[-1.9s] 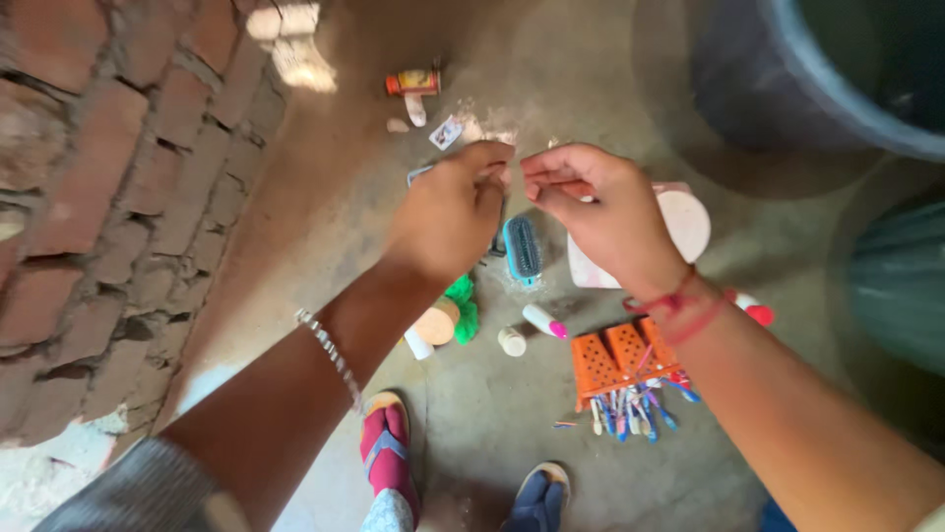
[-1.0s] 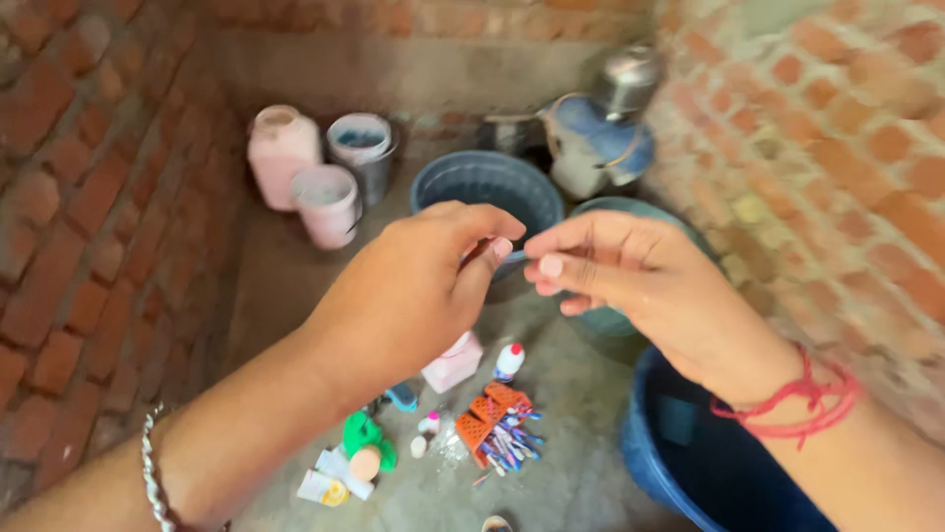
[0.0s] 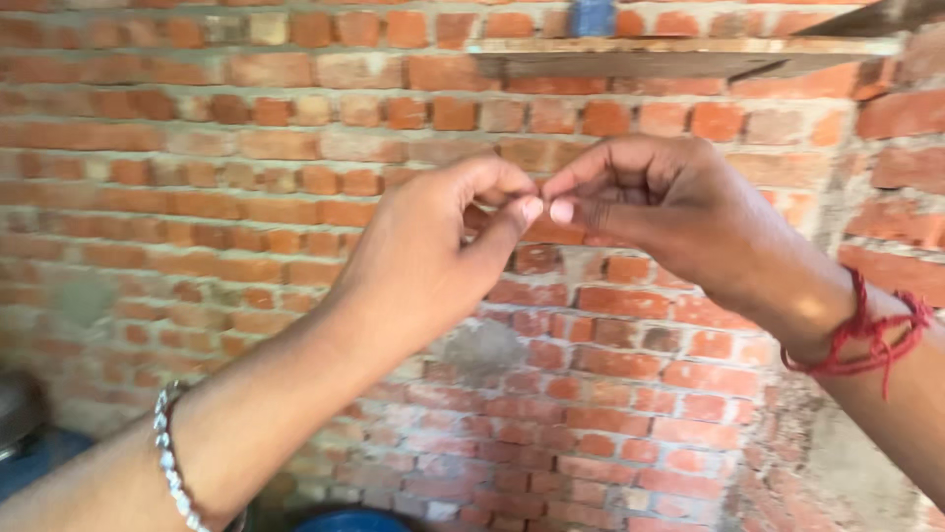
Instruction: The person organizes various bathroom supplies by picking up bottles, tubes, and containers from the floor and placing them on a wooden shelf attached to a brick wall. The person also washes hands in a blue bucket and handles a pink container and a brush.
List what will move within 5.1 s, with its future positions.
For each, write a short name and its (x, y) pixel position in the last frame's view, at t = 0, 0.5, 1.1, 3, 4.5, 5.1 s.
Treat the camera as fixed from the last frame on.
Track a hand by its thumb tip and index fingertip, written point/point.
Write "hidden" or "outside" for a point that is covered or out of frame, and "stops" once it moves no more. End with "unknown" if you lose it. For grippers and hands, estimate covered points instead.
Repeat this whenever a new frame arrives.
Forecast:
wooden washing paddle: (874, 19) (874, 19) outside (381, 370) outside outside
left hand: (531, 211)/(534, 200) (657, 52)/(655, 40) outside (322, 334)/(312, 325) outside outside
right hand: (572, 208)/(550, 195) (673, 48)/(674, 29) outside (318, 334)/(319, 335) outside outside

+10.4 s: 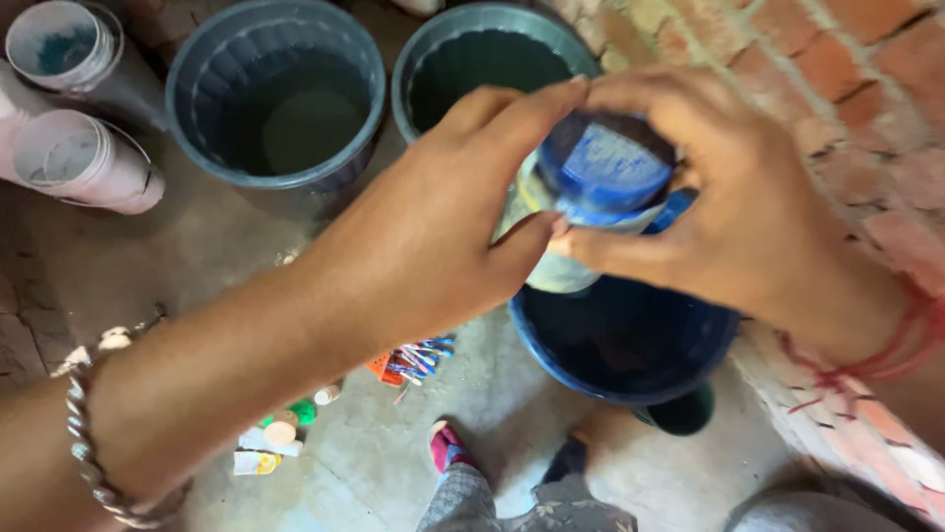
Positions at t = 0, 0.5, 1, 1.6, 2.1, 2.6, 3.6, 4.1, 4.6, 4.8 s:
blue lidded jar: (588, 192) (385, 227) (376, 253) (396, 235) (478, 160) stops
left hand: (547, 224)/(578, 73) (375, 238)/(372, 203) (372, 271)/(373, 246) (421, 159)/(421, 118) (655, 15)/outside outside unknown
right hand: (571, 238)/(590, 100) (374, 240)/(375, 198) (378, 268)/(382, 246) (425, 156)/(427, 135) (675, 31)/outside outside unknown

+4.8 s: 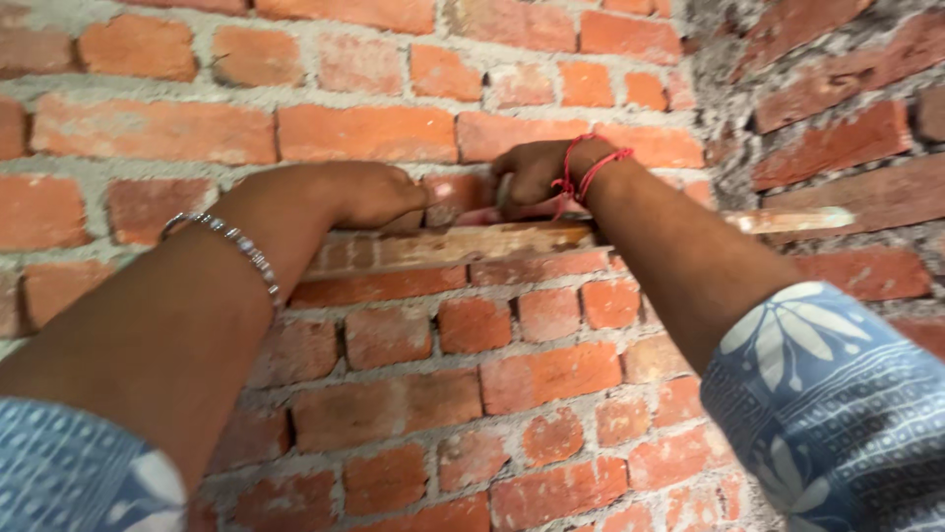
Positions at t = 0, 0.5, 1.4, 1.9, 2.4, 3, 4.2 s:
oval scrub brush with pink bristles: (484, 216) (477, 221) (524, 221) (477, 176) (433, 476) hidden hidden
left hand: (445, 196)/(409, 203) (514, 186)/(487, 192) (497, 209)/(482, 191) (458, 164)/(453, 159) outside/(495, 511) unknown
right hand: (505, 214)/(493, 201) (568, 239)/(607, 229) (511, 218)/(499, 208) (467, 222)/(482, 171) outside/(528, 488) unknown

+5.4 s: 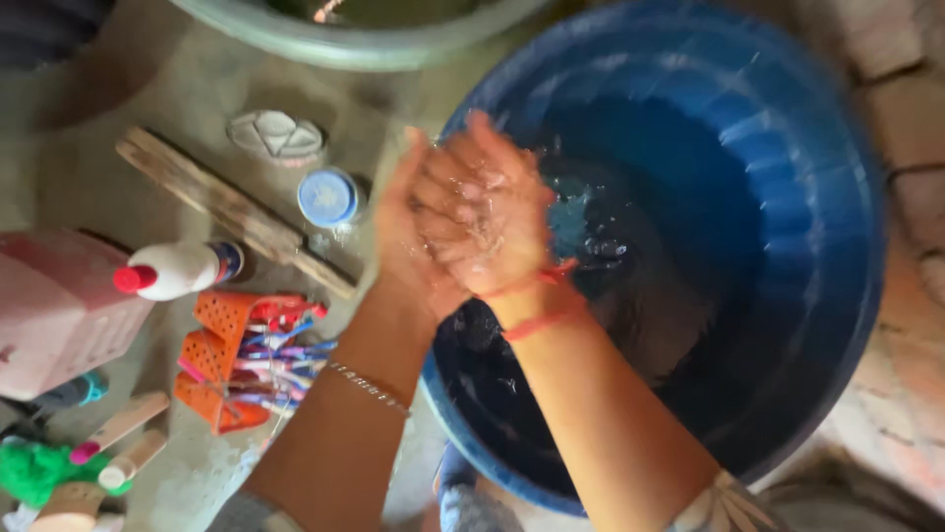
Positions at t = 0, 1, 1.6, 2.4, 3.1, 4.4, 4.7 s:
blue lidded jar: (331, 198) (331, 198) (331, 198) (331, 198) (331, 198) (347, 421) hidden
left hand: (421, 149)/(489, 167) (484, 226)/(484, 218) (387, 173)/(427, 169) (398, 278)/(390, 261) (369, 276)/(339, 251) (391, 494)/(301, 351) unknown
right hand: (488, 167)/(480, 193) (545, 263)/(544, 267) (375, 222)/(358, 174) (394, 299)/(329, 250) (365, 276)/(330, 232) outside/(356, 338) unknown

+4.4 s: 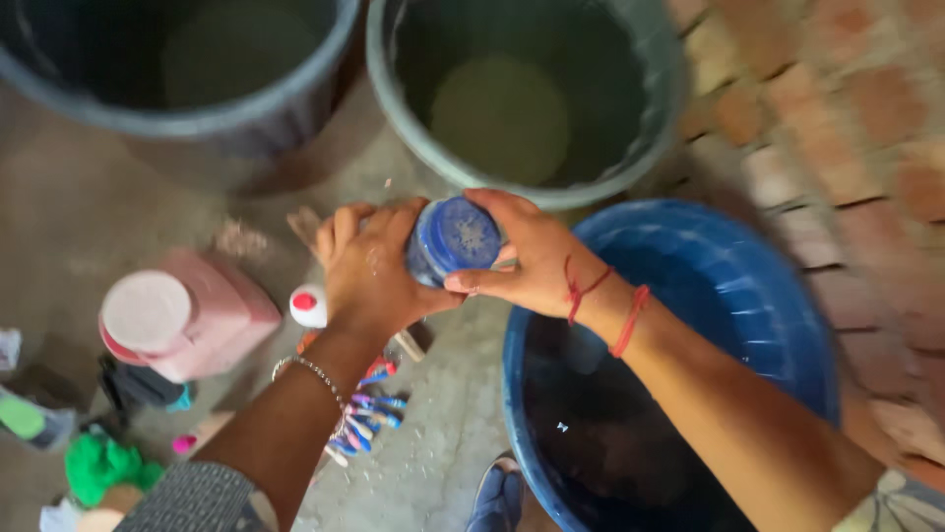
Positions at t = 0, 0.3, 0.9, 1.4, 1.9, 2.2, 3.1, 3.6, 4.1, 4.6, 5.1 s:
blue lidded jar: (452, 244) (619, 146) hidden hidden hidden hidden hidden hidden hidden hidden hidden
left hand: (461, 299)/(432, 204) (623, 256)/(605, 53) unknown
right hand: (455, 280)/(471, 193) (652, 229)/(741, 59) unknown

